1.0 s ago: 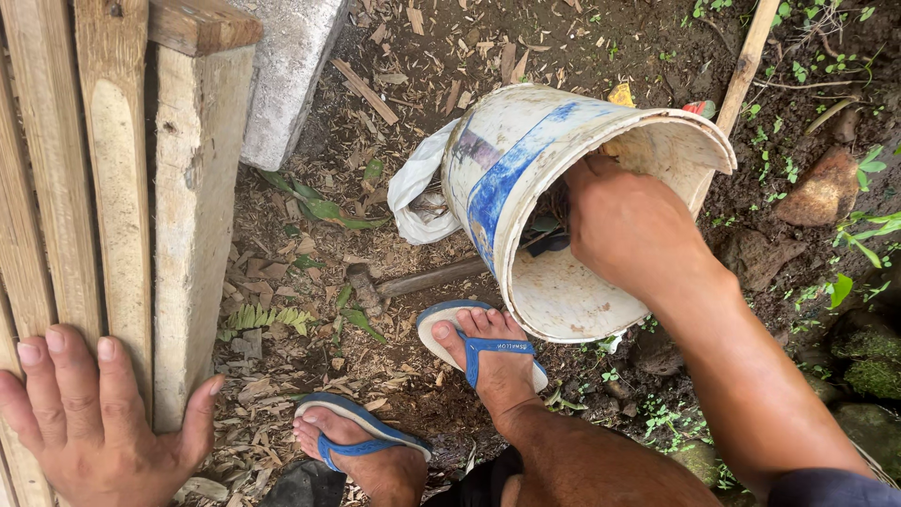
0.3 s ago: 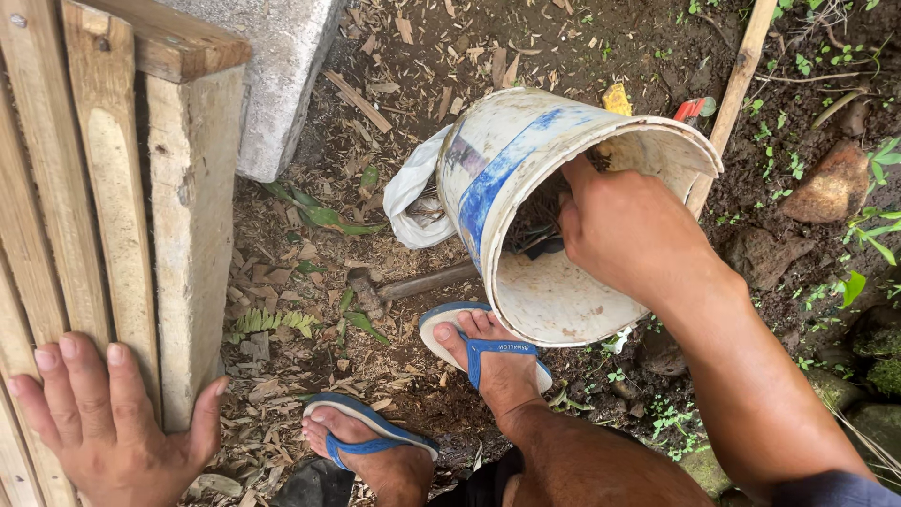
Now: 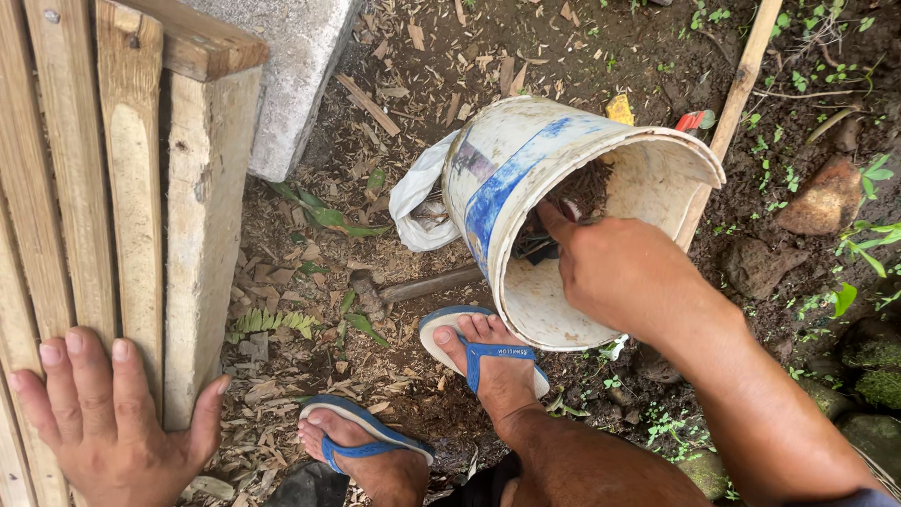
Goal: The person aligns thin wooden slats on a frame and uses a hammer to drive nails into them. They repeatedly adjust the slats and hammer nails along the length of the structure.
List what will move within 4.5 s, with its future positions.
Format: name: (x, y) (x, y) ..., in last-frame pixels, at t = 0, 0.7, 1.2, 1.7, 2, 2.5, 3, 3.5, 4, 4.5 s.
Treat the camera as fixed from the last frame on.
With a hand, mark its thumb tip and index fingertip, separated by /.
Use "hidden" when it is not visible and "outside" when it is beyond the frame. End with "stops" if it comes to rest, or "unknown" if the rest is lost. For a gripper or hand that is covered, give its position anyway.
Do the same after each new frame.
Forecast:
left hand: (218, 381)/(120, 340) (214, 385)/(113, 350) (210, 392)/(109, 351) (215, 391)/(114, 349) (224, 380)/(125, 340) (224, 366)/(133, 319) (222, 368)/(125, 321) stops
right hand: (572, 255)/(556, 206) (562, 283)/(565, 204) (580, 274)/(573, 204) (571, 215)/(563, 205) (566, 210)/(558, 196) (624, 234)/(608, 208) (558, 223)/(557, 205) (591, 218)/(582, 205) (596, 225)/(597, 211) (602, 215)/(600, 203)

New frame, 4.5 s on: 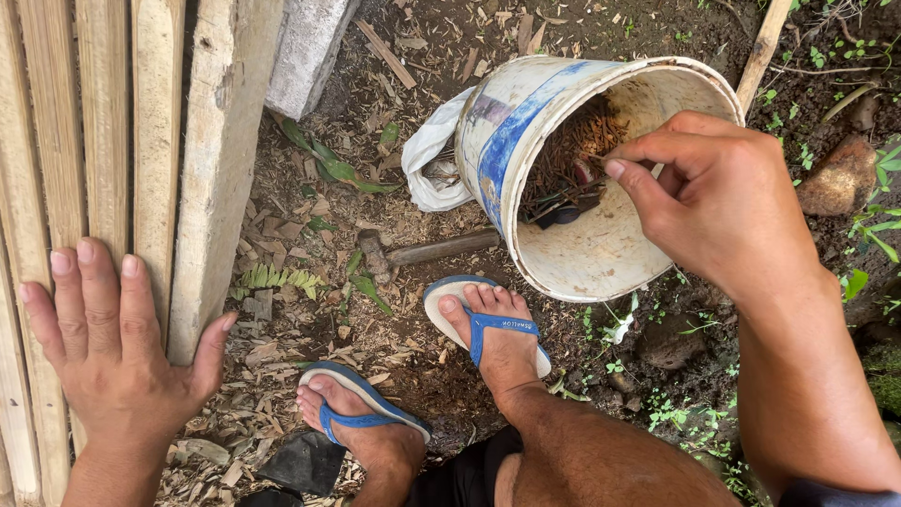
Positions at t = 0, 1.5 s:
right hand: (615, 173)/(613, 162) (562, 196)/(548, 125)

